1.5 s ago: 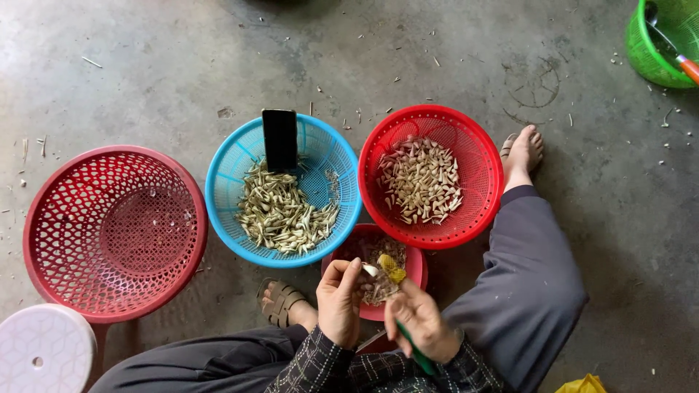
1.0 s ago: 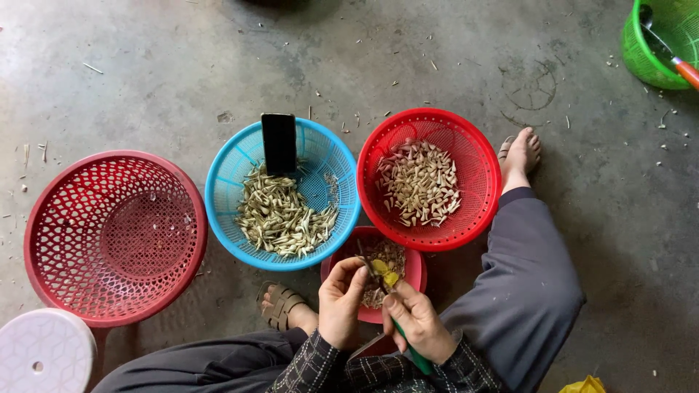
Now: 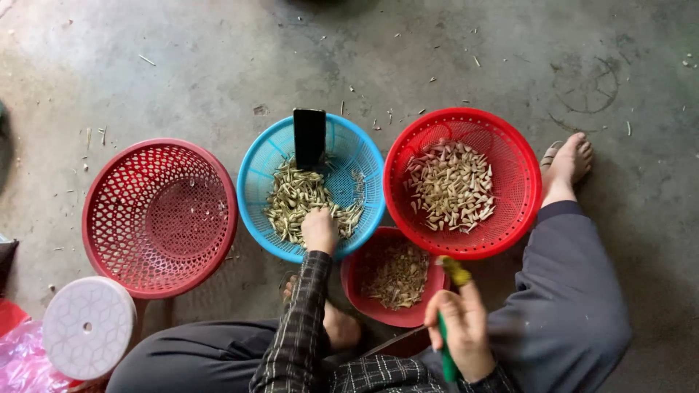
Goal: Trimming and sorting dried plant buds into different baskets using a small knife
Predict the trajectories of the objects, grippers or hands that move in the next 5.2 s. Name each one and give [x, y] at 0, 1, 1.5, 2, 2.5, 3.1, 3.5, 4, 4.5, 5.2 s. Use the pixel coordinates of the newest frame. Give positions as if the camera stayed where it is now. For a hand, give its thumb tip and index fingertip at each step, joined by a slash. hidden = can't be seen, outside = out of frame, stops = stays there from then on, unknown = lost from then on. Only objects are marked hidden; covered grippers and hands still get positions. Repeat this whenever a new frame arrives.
small green-handled knife: [442, 321] [400, 322] [401, 318] [402, 314] [414, 329] [399, 317] [409, 331] [399, 318] [397, 320] [410, 336]
left hand: [329, 219]/[325, 219] [369, 289]/[370, 279] [371, 295]/[370, 288] [369, 286]/[376, 270] [375, 293]/[367, 258] [372, 288]/[380, 281] [376, 289]/[380, 279] [372, 287]/[387, 280] [370, 289]/[383, 286] [371, 285]/[381, 278]
right hand: [441, 297]/[442, 259] [391, 321]/[384, 294] [392, 319]/[388, 289] [396, 315]/[397, 312] [409, 311]/[408, 315] [393, 317]/[393, 310] [403, 314]/[395, 281] [391, 318]/[389, 295] [390, 321]/[393, 313] [405, 329]/[412, 294]

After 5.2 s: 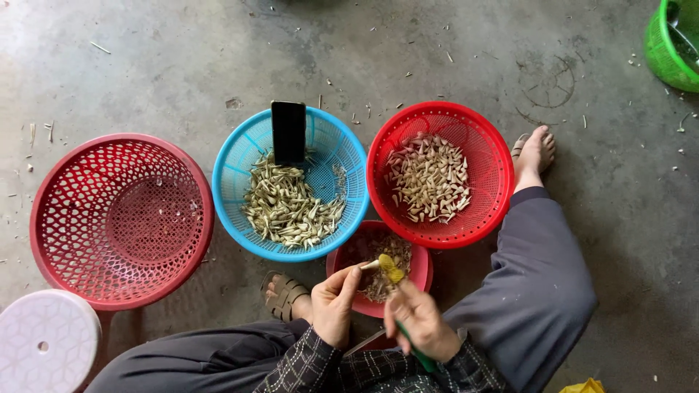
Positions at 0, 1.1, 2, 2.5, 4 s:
small green-handled knife: [399, 320] [446, 296] [399, 304] [411, 320] [401, 313]
pale dried plant bud: hidden hidden [329, 221] [381, 276] [374, 267]
left hand: [356, 274]/[366, 266] [356, 204]/[360, 187] [325, 225]/[322, 221] [375, 285]/[376, 279] [371, 282]/[372, 268]
right hand: [392, 314]/[399, 279] [451, 271]/[455, 237] [397, 287]/[384, 266] [405, 302]/[381, 275] [391, 313]/[386, 277]

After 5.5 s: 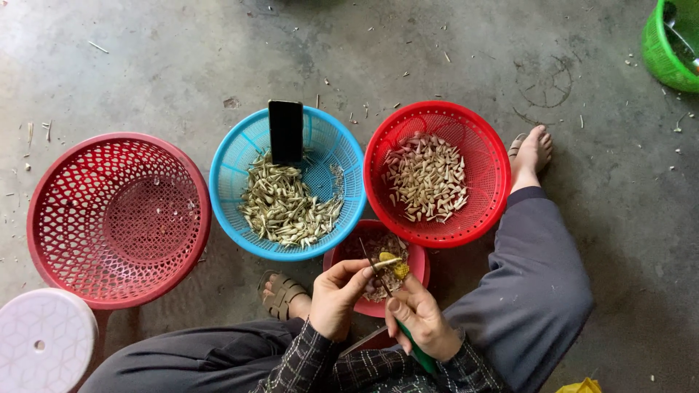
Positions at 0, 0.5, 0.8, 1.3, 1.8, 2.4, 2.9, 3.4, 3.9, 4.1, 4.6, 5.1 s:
left hand: [367, 275]/[369, 266] [366, 277]/[368, 268] [366, 278]/[367, 264] [372, 281]/[371, 248] [363, 273]/[369, 265] [368, 277]/[372, 267] [369, 277]/[373, 263] stops
right hand: [391, 304]/[385, 263] [390, 305]/[380, 276] [409, 296]/[396, 255] [397, 300]/[380, 280] [392, 304]/[385, 267] [391, 304]/[388, 264] [397, 299]/[394, 299] [389, 301]/[383, 295] [388, 302]/[383, 296] [401, 290]/[389, 258] [401, 291]/[388, 282] [401, 293]/[389, 263]

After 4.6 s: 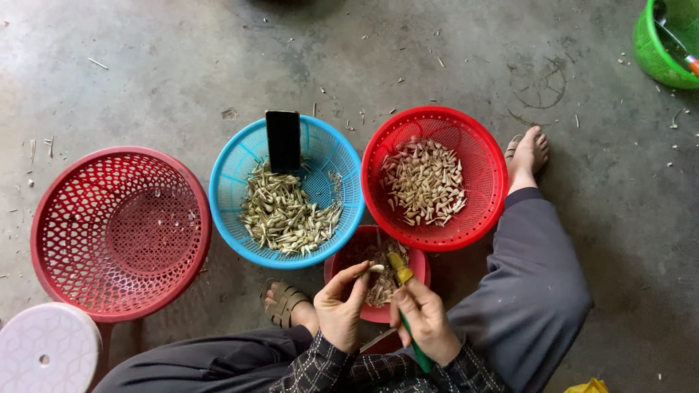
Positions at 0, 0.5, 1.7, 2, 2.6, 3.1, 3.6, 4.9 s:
small green-handled knife: [401, 308] [398, 309] [445, 301] [424, 309] [412, 304] [399, 307] [398, 308] [391, 306]
pale dried plant bud: hidden hidden hidden hidden [349, 222] [370, 265] [367, 268] [372, 265]
left hand: [365, 280]/[366, 265] [369, 280]/[370, 267] [391, 222]/[404, 199] [310, 210]/[310, 214] [346, 229]/[349, 217] [362, 279]/[362, 268] [362, 284]/[364, 266] [361, 276]/[371, 265]
right hand: [399, 295]/[386, 286] [399, 298]/[387, 267] [450, 284]/[456, 253] [420, 307]/[414, 273] [404, 291]/[397, 255] [388, 307]/[380, 278] [385, 309]/[379, 271] [384, 308]/[381, 294]

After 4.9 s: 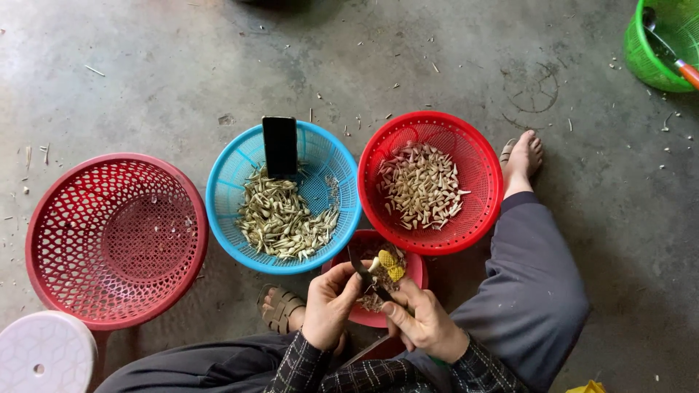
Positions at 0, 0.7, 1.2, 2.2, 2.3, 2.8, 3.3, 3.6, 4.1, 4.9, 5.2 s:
small green-handled knife: [392, 306] [393, 304] [395, 306] [393, 306] [403, 316] [395, 305] [394, 308] [404, 316] [396, 309] [390, 308] [400, 318]
pale dried plant bud: [372, 265] [378, 269] [369, 269] [375, 269] [374, 270] [358, 267] [364, 273] [368, 267] [369, 273] [369, 270] [367, 268]
left hand: [361, 277]/[371, 266] [364, 285]/[367, 276] [361, 280]/[360, 272] [361, 278]/[361, 272] [361, 279]/[362, 271] [361, 278]/[360, 269] [362, 279]/[359, 267] [361, 276]/[360, 258] [365, 282]/[364, 265] [351, 272]/[355, 264] [353, 273]/[356, 262]
right hand: [385, 308]/[382, 295] [389, 305]/[387, 299] [384, 306]/[378, 284] [387, 305]/[390, 303] [394, 298]/[392, 305] [391, 301]/[385, 303] [388, 306]/[375, 273] [402, 299]/[382, 263] [390, 304]/[373, 274] [385, 308]/[379, 305] [399, 307]/[398, 270]

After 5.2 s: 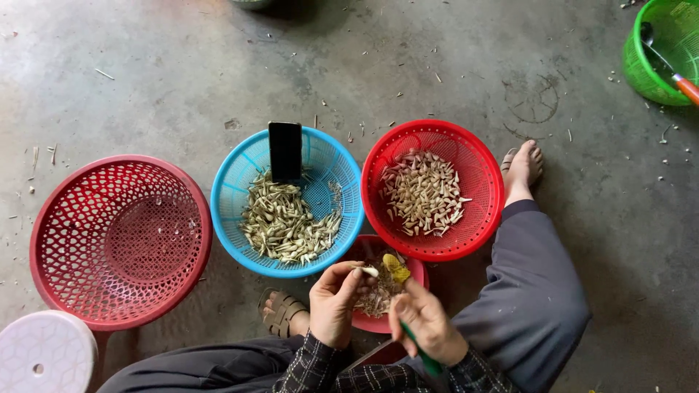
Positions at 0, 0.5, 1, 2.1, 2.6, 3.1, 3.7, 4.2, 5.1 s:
small green-handled knife: [402, 321] [390, 309] [391, 311] [448, 313] [395, 314] [397, 315] [389, 317] [388, 317] [397, 318]
pale dried plant bud: hidden hidden hidden hidden hidden [356, 246] [360, 280] [358, 287] [372, 278]
left hand: [356, 275]/[359, 265] [362, 281]/[362, 265] [360, 279]/[362, 266] [380, 218]/[388, 206] [313, 212]/[308, 213] [350, 258]/[352, 247] [354, 287]/[354, 280] [354, 290]/[354, 283] [358, 288]/[363, 275]
right hand: [402, 310]/[401, 272] [385, 306]/[378, 289] [388, 307]/[376, 285] [449, 287]/[449, 246] [388, 319]/[375, 280] [390, 297]/[379, 264] [382, 315]/[368, 287] [382, 317]/[368, 284] [392, 300]/[378, 289]

